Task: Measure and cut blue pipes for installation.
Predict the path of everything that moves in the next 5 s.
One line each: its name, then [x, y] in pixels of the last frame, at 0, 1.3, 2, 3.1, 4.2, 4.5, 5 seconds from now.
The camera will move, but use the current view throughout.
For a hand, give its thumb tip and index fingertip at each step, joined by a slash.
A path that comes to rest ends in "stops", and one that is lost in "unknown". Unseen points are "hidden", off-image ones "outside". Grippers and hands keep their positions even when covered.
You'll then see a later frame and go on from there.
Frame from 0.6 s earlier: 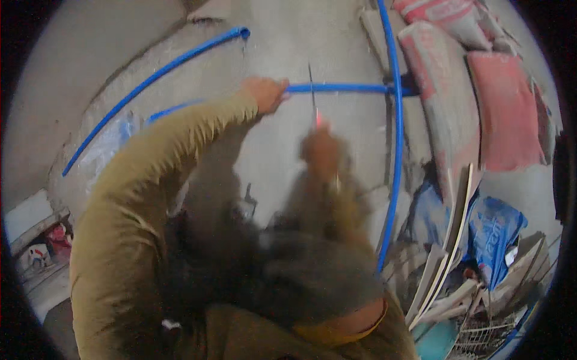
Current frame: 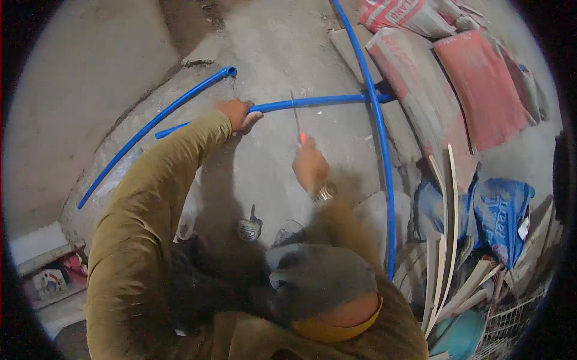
hand saw with orange-red handle: [298, 124] [306, 118] [302, 114] [302, 114] [302, 111] [301, 110] [305, 97]
right hand: [298, 145]/[305, 141] [303, 150]/[314, 141] [303, 140]/[313, 133] [304, 137]/[313, 136] [304, 136]/[312, 132] [305, 137]/[309, 127] [302, 130]/[314, 124]

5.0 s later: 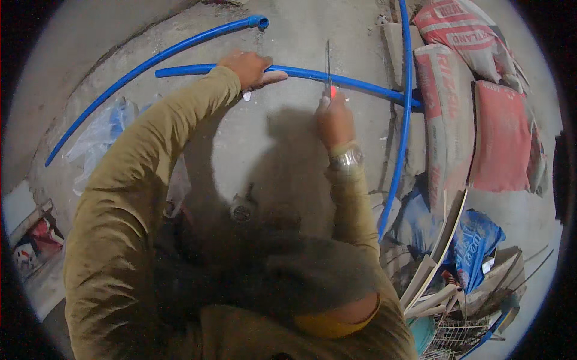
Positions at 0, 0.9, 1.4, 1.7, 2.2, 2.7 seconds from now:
hand saw with orange-red handle: [329, 77] [326, 85] [323, 91] [325, 81] [323, 106] [323, 96]
right hand: [317, 112]/[330, 109] [318, 121]/[328, 117] [317, 117]/[325, 115] [319, 111]/[329, 108] [313, 132]/[322, 126] [316, 125]/[326, 121]

